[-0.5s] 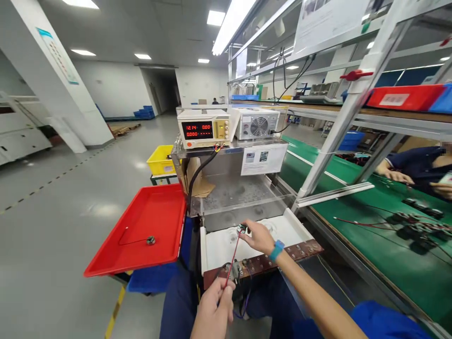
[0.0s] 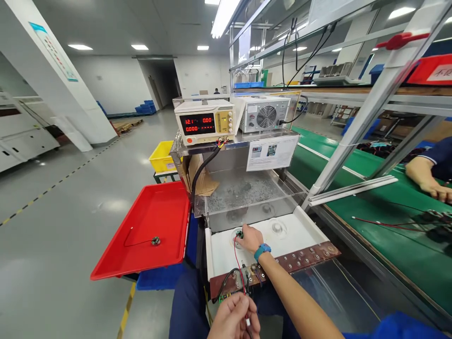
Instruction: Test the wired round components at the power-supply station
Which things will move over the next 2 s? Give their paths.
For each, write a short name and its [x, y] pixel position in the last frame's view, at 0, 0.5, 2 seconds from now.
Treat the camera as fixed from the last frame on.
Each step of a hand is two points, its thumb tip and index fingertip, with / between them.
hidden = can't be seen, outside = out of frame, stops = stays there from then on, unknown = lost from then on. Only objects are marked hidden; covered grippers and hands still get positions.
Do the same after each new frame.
left hand: [247, 293]/[253, 309] [250, 253]/[251, 257] [254, 254]/[256, 259]

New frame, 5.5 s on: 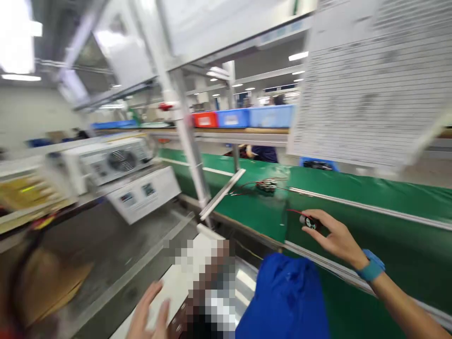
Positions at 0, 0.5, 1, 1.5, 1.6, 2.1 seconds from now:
round black component with red and black wires: [311, 222] [126, 316] [121, 333] [128, 326] [130, 323] [133, 321]
left hand: [166, 299]/[162, 283] outside outside outside outside [145, 332]/outside
right hand: [306, 231]/[303, 216] [127, 329]/[127, 313] outside/[140, 319] [134, 333]/[139, 316] stops

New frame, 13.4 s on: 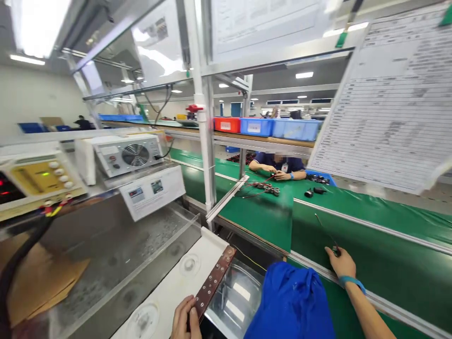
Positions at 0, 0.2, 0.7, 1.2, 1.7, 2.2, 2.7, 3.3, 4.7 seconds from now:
round black component with red and black wires: [336, 250] [314, 240] outside outside outside [135, 331] stops
left hand: [192, 307]/[195, 299] [176, 311]/[182, 308] outside outside outside outside outside stops
right hand: [327, 247]/[330, 248] [304, 237]/[309, 232] outside outside/[131, 334] outside/[138, 330] outside/[137, 327] outside/[136, 328] outside/[137, 329] outside/[133, 332]

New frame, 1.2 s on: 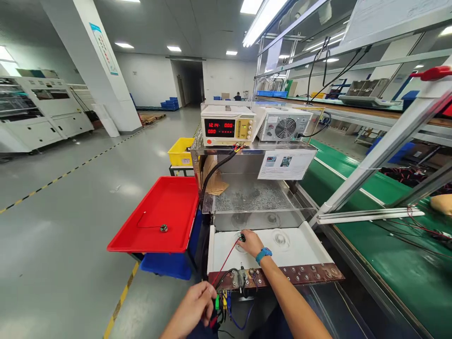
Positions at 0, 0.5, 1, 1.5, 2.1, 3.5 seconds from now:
left hand: [217, 282]/[216, 298] [255, 258]/[253, 264] stops

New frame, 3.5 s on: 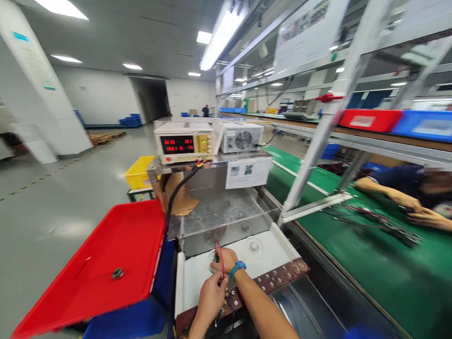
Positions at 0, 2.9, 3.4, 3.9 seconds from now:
right hand: [213, 264]/[215, 257] [283, 219]/[280, 220] unknown

